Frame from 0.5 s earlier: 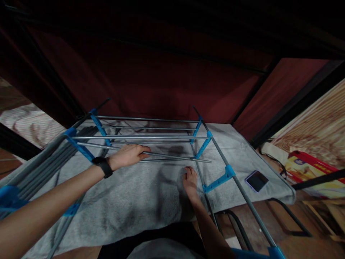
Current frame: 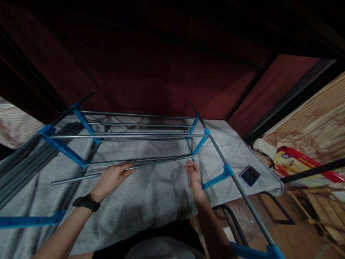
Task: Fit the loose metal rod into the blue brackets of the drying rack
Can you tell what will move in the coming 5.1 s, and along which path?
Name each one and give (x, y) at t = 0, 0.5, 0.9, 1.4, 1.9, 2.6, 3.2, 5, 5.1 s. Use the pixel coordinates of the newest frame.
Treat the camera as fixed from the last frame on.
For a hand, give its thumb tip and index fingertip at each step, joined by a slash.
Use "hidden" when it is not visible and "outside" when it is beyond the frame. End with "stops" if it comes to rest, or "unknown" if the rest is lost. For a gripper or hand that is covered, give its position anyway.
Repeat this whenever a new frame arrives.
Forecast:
gray metal rod: (132, 168) (133, 165) (134, 162) (134, 159) (137, 158) (143, 159) (146, 160) (140, 156) (144, 156)
left hand: (134, 170)/(135, 167) (135, 167)/(136, 164) (135, 164)/(136, 162) (136, 161)/(137, 158) (137, 159)/(139, 158) (123, 162)/(126, 155) (74, 168)/(79, 165) (80, 151)/(76, 154) (80, 151)/(76, 156)
right hand: (189, 165)/(189, 163) (187, 157)/(188, 156) (187, 155)/(189, 154) (188, 156)/(190, 154) (183, 155)/(185, 155) (178, 154)/(180, 154) (179, 154)/(180, 154) (152, 157)/(146, 157) (153, 157)/(147, 157)

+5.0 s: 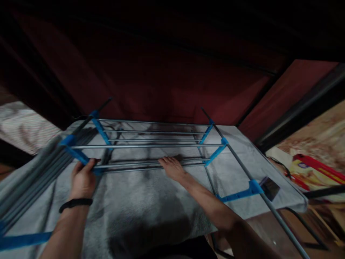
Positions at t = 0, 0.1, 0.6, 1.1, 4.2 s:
left hand: (98, 158)/(93, 161) (98, 159)/(94, 163) (98, 156)/(96, 164) (97, 156)/(96, 164) (81, 159)/(97, 163)
right hand: (166, 165)/(160, 165) (167, 166)/(160, 165) (165, 167)/(161, 165) (105, 172)/(101, 169) (97, 174)/(98, 172)

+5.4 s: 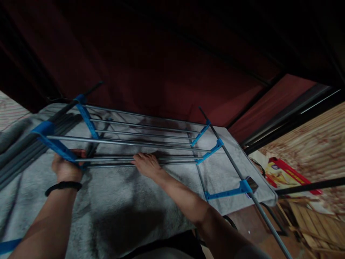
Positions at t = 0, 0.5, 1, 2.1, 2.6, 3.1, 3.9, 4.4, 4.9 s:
right hand: (132, 163)/(134, 162) (132, 163)/(134, 162) (145, 165)/(141, 157) (211, 149)/(212, 145) (214, 147)/(212, 146) stops

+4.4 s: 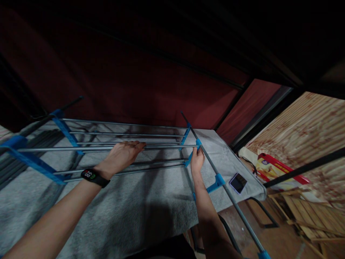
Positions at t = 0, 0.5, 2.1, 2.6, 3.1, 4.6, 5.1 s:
left hand: (141, 149)/(146, 146) (143, 148)/(143, 148) (136, 152)/(133, 152) (121, 158)/(124, 150) unknown

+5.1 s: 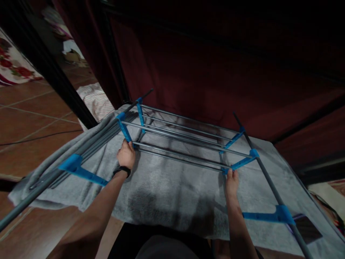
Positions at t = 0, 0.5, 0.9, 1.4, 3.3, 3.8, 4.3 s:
left hand: (131, 143)/(128, 141) (130, 145)/(127, 142) (130, 145)/(128, 142) (130, 145)/(128, 143) (135, 148)/(125, 141) (134, 149)/(125, 142) (133, 150)/(125, 142)
right hand: (231, 171)/(228, 168) (230, 171)/(228, 172) (230, 172)/(229, 173) (229, 171)/(229, 174) (225, 173)/(225, 174) stops

